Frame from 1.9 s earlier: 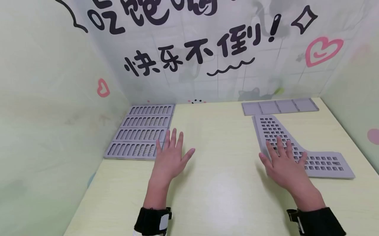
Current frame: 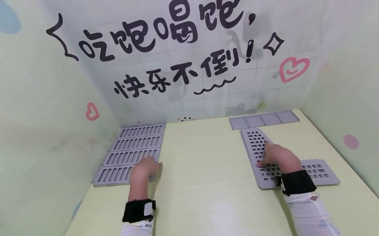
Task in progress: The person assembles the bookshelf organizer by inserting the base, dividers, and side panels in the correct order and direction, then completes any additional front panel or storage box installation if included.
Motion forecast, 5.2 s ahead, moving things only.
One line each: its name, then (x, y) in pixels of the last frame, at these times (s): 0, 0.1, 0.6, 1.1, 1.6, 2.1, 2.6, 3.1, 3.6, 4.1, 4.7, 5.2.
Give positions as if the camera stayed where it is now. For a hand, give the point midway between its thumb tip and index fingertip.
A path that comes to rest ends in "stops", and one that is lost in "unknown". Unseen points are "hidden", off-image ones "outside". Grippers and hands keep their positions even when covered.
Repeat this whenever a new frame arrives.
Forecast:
purple slotted base panel: (132, 151) (135, 153) (161, 154) (190, 162) stops
purple L-shaped lattice divider: (270, 161) (270, 161) (270, 161) (270, 161) (273, 159) (270, 144) (246, 107) (241, 111) (238, 110) (238, 111) (238, 111) (215, 115)
left hand: (151, 162) (154, 164) (178, 172) (211, 184) (202, 178) (203, 179) (203, 177) (203, 174) unknown
right hand: (257, 153) (257, 153) (256, 153) (257, 157) (263, 149) (261, 124) (243, 97) (237, 103) (236, 103) (236, 103) (239, 111) (217, 116)

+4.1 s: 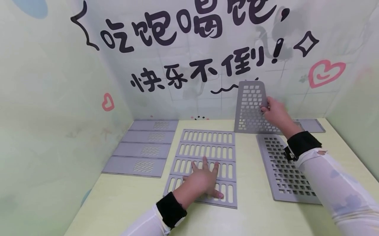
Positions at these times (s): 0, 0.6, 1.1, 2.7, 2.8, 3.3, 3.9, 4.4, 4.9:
purple L-shaped lattice divider: (258, 114) (258, 115) (233, 117) (197, 117) stops
purple L-shaped lattice divider: (289, 172) (289, 172) (289, 172) (289, 172) (289, 172) (295, 175) (292, 157) (284, 135) (264, 134)
right hand: (256, 106) (259, 114) (234, 118) unknown

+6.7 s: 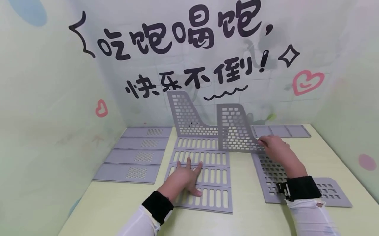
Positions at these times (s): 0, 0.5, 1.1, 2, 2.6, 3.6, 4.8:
purple slotted base panel: (200, 168) (200, 168) (200, 168) (200, 168) (198, 159) stops
purple L-shaped lattice divider: (191, 121) (191, 121) (191, 121) (191, 121) (193, 113) stops
purple L-shaped lattice divider: (239, 133) (208, 133) (188, 132) (188, 132) (187, 126) stops
purple L-shaped lattice divider: (278, 174) (278, 174) (278, 174) (278, 174) (280, 167) (279, 167) (253, 141)
left hand: (196, 178) (197, 178) (196, 178) (197, 177) (207, 184) (205, 188) (206, 188)
right hand: (253, 143) (226, 142) (204, 143) (262, 159) (265, 162) (271, 141) (246, 129)

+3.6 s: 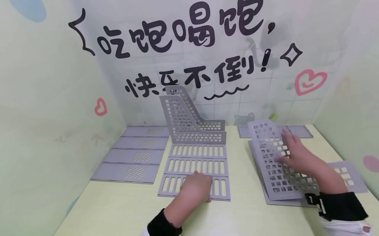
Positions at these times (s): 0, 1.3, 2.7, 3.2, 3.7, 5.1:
purple slotted base panel: (197, 159) (197, 159) (197, 159) (197, 159) (197, 159) (208, 161)
purple L-shaped lattice divider: (191, 113) (191, 113) (191, 113) (191, 113) (191, 113) (203, 114)
purple L-shaped lattice divider: (186, 126) (186, 126) (186, 126) (186, 126) (186, 126) (196, 126)
purple L-shaped lattice divider: (283, 167) (248, 139) hidden (241, 140) hidden (236, 142)
left hand: (205, 189) (206, 189) (209, 188) (210, 189) (208, 186) (176, 163)
right hand: (273, 142) (247, 130) unknown

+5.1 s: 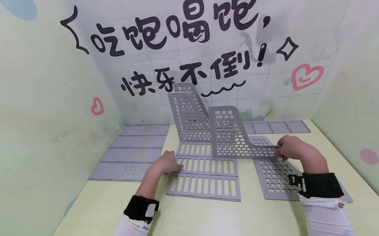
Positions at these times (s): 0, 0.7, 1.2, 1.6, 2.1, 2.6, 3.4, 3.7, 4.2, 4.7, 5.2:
purple L-shaped lattice divider: (193, 124) (197, 119) (197, 120) (197, 120) (197, 120) (197, 120) (196, 117) stops
purple L-shaped lattice divider: (233, 138) (198, 138) (194, 137) (193, 137) (192, 136) (192, 136) (190, 134) (190, 133) (190, 132) (190, 128) (190, 128)
purple L-shaped lattice divider: (278, 172) (278, 172) (278, 172) (278, 172) (278, 172) (278, 172) (279, 172) (278, 158) (266, 144) (261, 149) (225, 149)
left hand: (174, 161) (173, 159) (171, 159) (169, 159) (175, 161) (206, 187) (200, 181) (208, 188) (211, 191) (207, 190) (208, 194)
right hand: (271, 154) (236, 150) (229, 150) (227, 150) (230, 148) (261, 155) (266, 159) (266, 135) (264, 134) (258, 143) (225, 149)

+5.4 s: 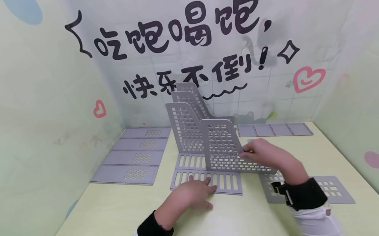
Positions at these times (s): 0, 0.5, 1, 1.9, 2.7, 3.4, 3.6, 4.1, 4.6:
purple L-shaped lattice divider: (227, 151) (227, 149) (193, 152) (189, 151) (191, 149) stops
purple L-shaped lattice divider: (277, 178) (277, 178) (277, 178) (277, 178) (277, 178) (277, 178) (277, 178) (283, 170) (282, 159)
left hand: (211, 196) (210, 197) (210, 197) (211, 199) (209, 189) (185, 149) (166, 148) (163, 169) (166, 172)
right hand: (237, 158) (270, 164) (240, 165) (230, 164) (236, 162) (264, 158) (268, 163) (272, 158) (275, 144)

